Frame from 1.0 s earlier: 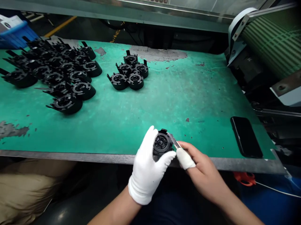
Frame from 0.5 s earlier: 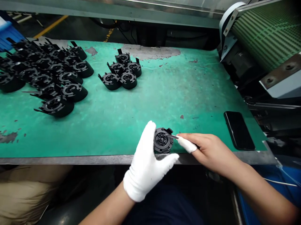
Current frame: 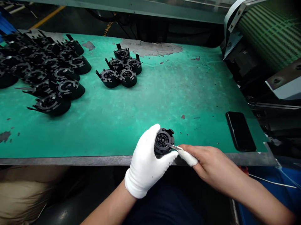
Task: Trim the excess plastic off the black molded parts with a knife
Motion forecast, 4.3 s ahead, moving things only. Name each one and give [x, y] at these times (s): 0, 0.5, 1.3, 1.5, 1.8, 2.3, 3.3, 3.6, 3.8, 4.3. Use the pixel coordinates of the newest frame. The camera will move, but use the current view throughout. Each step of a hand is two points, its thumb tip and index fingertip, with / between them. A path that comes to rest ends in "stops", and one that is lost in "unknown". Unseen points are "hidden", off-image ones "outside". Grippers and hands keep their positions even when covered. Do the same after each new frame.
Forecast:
small metal trimming knife: [175, 148] [175, 147] [176, 140] [176, 142] [170, 151] [174, 141] [177, 137] [179, 146] stops
left hand: [172, 151]/[158, 126] [174, 151]/[158, 127] [173, 156]/[153, 127] [173, 152]/[158, 125] [175, 152]/[159, 127] [175, 150]/[161, 128] [175, 147]/[164, 130] [177, 148]/[165, 132] [177, 146]/[163, 131] [170, 155]/[167, 125]
right hand: [191, 156]/[176, 149] [189, 161]/[174, 150] [190, 148]/[178, 140] [190, 152]/[178, 143] [188, 163]/[174, 156] [187, 147]/[177, 139] [191, 145]/[181, 137] [196, 156]/[185, 145] [194, 155]/[185, 145] [196, 149]/[184, 144]

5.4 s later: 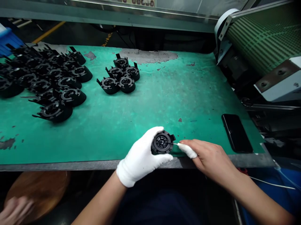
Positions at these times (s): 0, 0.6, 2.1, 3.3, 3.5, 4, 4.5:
small metal trimming knife: [177, 144] [169, 154] [180, 146] [167, 140] [166, 139] [172, 147] [173, 150]
black round molded part: [162, 142] [162, 144] [151, 142] [157, 144] [157, 144] [157, 144] [160, 143]
left hand: [172, 157]/[164, 129] [173, 154]/[159, 130] [159, 150]/[146, 123] [165, 148]/[154, 128] [165, 148]/[155, 128] [163, 152]/[157, 128] [164, 158]/[167, 128]
right hand: [191, 150]/[181, 144] [187, 166]/[171, 155] [197, 154]/[181, 146] [180, 146]/[170, 139] [180, 145]/[170, 137] [189, 155]/[174, 146] [193, 156]/[173, 149]

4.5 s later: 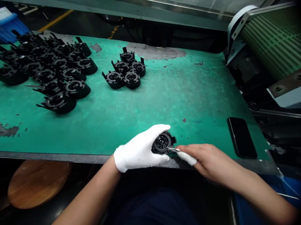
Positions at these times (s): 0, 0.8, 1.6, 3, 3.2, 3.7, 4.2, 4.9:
small metal trimming knife: [175, 150] [174, 149] [154, 179] [167, 137] [166, 136] [174, 118] [172, 129] [183, 173]
black round molded part: [163, 143] [162, 145] [160, 146] [152, 137] [152, 136] [152, 139] [152, 138] [158, 170]
left hand: [166, 158]/[170, 128] [169, 166]/[170, 132] [167, 154]/[157, 131] [162, 142]/[149, 121] [161, 141]/[150, 121] [161, 141]/[152, 123] [161, 142]/[151, 122] [147, 166]/[156, 154]
right hand: [195, 157]/[175, 149] [184, 155]/[181, 160] [159, 192]/[152, 201] [179, 139]/[168, 135] [181, 137]/[168, 133] [185, 125]/[174, 119] [177, 137]/[170, 128] [183, 178]/[170, 175]

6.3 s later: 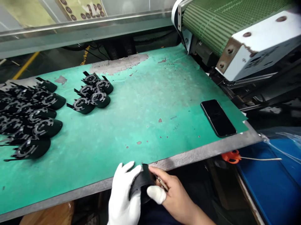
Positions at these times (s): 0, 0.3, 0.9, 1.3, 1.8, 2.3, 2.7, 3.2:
small metal trimming knife: [161, 182] [170, 182] [155, 181] [147, 183] [147, 180] [148, 181] stops
black round molded part: [142, 182] [152, 198] [132, 189] [133, 186] [133, 184] [134, 184] [134, 184] [135, 187]
left hand: [134, 185]/[140, 171] [142, 200]/[125, 174] [139, 187]/[134, 169] [139, 187]/[137, 179] [140, 187]/[139, 184] [141, 187]/[139, 184] [141, 186]/[140, 185] [141, 190]/[143, 192]
right hand: [150, 193]/[149, 170] [157, 188]/[148, 181] [163, 186]/[157, 198] [152, 186]/[155, 202] [150, 183]/[147, 196] [152, 183]/[149, 198] stops

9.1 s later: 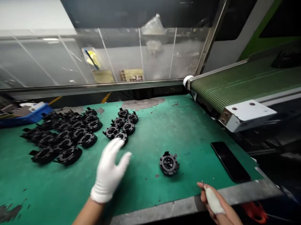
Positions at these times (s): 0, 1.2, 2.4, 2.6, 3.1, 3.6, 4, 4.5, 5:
small metal trimming knife: [205, 187] [196, 176] [179, 176] [173, 174] [164, 174] [169, 184] [164, 188] stops
black round molded part: [169, 164] [170, 189] [150, 184] [150, 184] [152, 185] [149, 188] [152, 188] stops
left hand: [129, 154]/[123, 140] [171, 201]/[171, 169] [145, 184]/[142, 164] [160, 194]/[142, 165] [158, 191]/[149, 167] [153, 197]/[147, 168] [164, 202]/[150, 170] [166, 199]/[151, 171] [167, 199]/[152, 170]
right hand: [206, 194]/[197, 184] [213, 185]/[199, 174] [191, 183]/[183, 179] [184, 182]/[177, 179] [176, 170]/[168, 167] [187, 189]/[171, 182] [182, 196]/[166, 185] [184, 200]/[168, 185] [185, 201]/[168, 185]

